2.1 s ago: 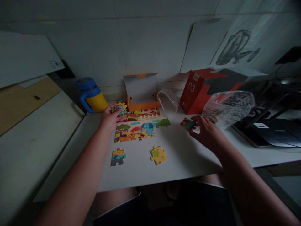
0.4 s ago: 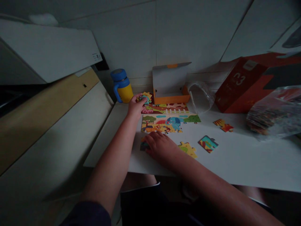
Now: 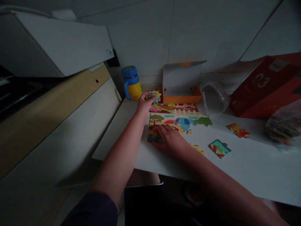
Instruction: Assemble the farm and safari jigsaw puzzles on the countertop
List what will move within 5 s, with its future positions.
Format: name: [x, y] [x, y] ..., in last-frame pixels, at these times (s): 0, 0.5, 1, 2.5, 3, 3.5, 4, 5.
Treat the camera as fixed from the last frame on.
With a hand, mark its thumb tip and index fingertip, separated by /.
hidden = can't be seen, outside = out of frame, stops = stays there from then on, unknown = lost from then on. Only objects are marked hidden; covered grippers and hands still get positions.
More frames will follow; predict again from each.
teal corner piece with red leaves: [220, 148] [220, 148] [220, 148] hidden [216, 146] [151, 149] stops

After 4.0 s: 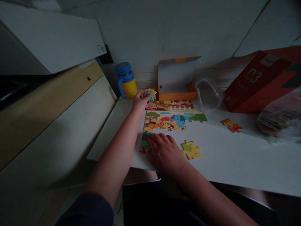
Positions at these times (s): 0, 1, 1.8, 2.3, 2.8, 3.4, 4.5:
stack of jigsaw pieces: [150, 95] [151, 94] [168, 103] [177, 111] [164, 100] [163, 99] [170, 104]
yellow piece with green plant: [191, 150] [191, 150] [205, 143] [209, 142] [214, 142] stops
teal and gray hippo piece: hidden hidden hidden [187, 117] [163, 137] [158, 135] [160, 136]
left hand: [152, 94]/[148, 90] [155, 93]/[148, 90] [172, 105]/[169, 97] [185, 118]/[184, 107] [170, 102]/[166, 95] [169, 102]/[165, 95] [174, 104]/[172, 100]
right hand: [149, 152]/[149, 141] [225, 127]/[230, 123] [203, 146]/[200, 137] [194, 115]/[196, 117] [166, 131]/[165, 131] [162, 127]/[162, 128] [176, 110]/[177, 114]

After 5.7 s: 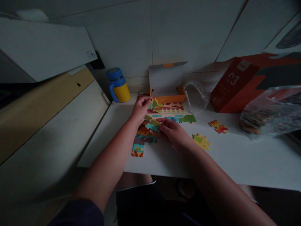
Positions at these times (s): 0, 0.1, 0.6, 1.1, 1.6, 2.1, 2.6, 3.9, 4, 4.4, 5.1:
stack of jigsaw pieces: [154, 104] [154, 104] [154, 104] [154, 105] [154, 105] [150, 103] [151, 103] [151, 103] [151, 103] [152, 103] [162, 109]
teal and olive green edge piece: [153, 126] [153, 126] [153, 125] [145, 124] [143, 128] [146, 138] [148, 152] [145, 151] [145, 151] [146, 151] [150, 151]
left hand: [152, 100]/[152, 100] [152, 100]/[152, 100] [151, 100]/[152, 100] [153, 101]/[152, 101] [153, 102]/[152, 101] [149, 100]/[148, 100] [149, 100]/[148, 99] [149, 100]/[149, 100] [149, 99]/[149, 100] [150, 100]/[149, 100] [168, 112]/[165, 106]
right hand: [158, 126]/[156, 122] [158, 127]/[156, 122] [159, 126]/[157, 120] [150, 129]/[152, 123] [146, 126]/[149, 130] [152, 135]/[154, 135] [153, 152]/[156, 155] [143, 159]/[143, 148] [144, 158]/[143, 149] [149, 158]/[144, 151] [172, 117]/[175, 117]

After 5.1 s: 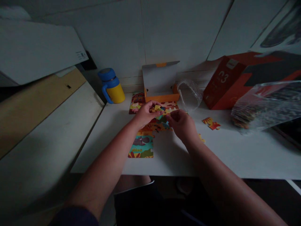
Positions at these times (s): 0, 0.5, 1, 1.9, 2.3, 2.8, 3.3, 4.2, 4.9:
green and yellow bush edge piece: [163, 117] [168, 126] [158, 149] [157, 150] [155, 151] [159, 150] stops
yellow piece with blue-clad figure: hidden hidden hidden hidden hidden [161, 110] [167, 111] [158, 132] [160, 133]
left hand: [163, 112]/[160, 106] [156, 105]/[152, 101] [155, 104]/[151, 102] [155, 105]/[152, 103] [156, 105]/[152, 103] [162, 109]/[157, 105] [164, 113]/[164, 107] [151, 103]/[149, 101] [152, 104]/[150, 102]
right hand: [167, 116]/[171, 117] [168, 128]/[170, 121] [163, 149]/[164, 154] [160, 149]/[161, 149] [155, 150]/[155, 149] [164, 114]/[168, 109] [166, 111]/[170, 113] [160, 132]/[158, 129] [158, 137]/[159, 132]

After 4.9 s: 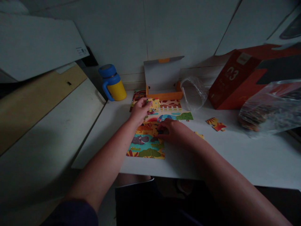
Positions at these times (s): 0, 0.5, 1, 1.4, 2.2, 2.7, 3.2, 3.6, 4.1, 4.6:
stack of jigsaw pieces: [153, 105] [154, 106] [159, 108] [156, 105] [154, 104] [155, 104] [154, 104] [154, 104] [157, 109] [159, 110]
sandy yellow patterned piece: hidden hidden [165, 110] [166, 108] [171, 134] [169, 133] [168, 135] stops
left hand: [152, 102]/[150, 100] [154, 103]/[151, 101] [163, 111]/[162, 105] [158, 105]/[155, 101] [155, 103]/[151, 100] [156, 103]/[152, 100] [155, 103]/[151, 101] [155, 103]/[152, 101] [161, 108]/[158, 103] [164, 110]/[163, 105]
right hand: [158, 136]/[159, 132] [157, 136]/[156, 135] [168, 112]/[171, 109] [170, 111]/[175, 112] [175, 139]/[174, 139] [172, 135]/[172, 134] [169, 142]/[167, 132] [169, 142]/[166, 133] [169, 115]/[171, 110] [173, 111]/[176, 113]

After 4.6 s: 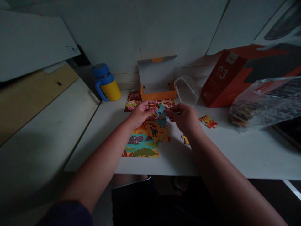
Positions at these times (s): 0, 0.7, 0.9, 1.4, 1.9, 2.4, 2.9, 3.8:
stack of jigsaw pieces: [153, 110] [150, 103] [151, 103] [151, 104] [152, 104] [158, 110] stops
blue elephant piece: [161, 111] [173, 112] [173, 120] [172, 121] [171, 123] stops
yellow piece with green foliage: hidden hidden hidden hidden hidden [165, 114] [182, 104] [183, 123]
left hand: [158, 110]/[157, 105] [150, 103]/[146, 99] [151, 103]/[147, 100] [151, 104]/[148, 101] [152, 105]/[148, 101] [161, 114]/[160, 108] [156, 108]/[153, 103] [154, 107]/[151, 103]
right hand: [167, 111]/[170, 112] [174, 116]/[172, 107] [175, 122]/[170, 117] [174, 123]/[174, 117] [171, 124]/[175, 120] [167, 113]/[169, 111] [183, 104]/[185, 102] [184, 122]/[187, 119]

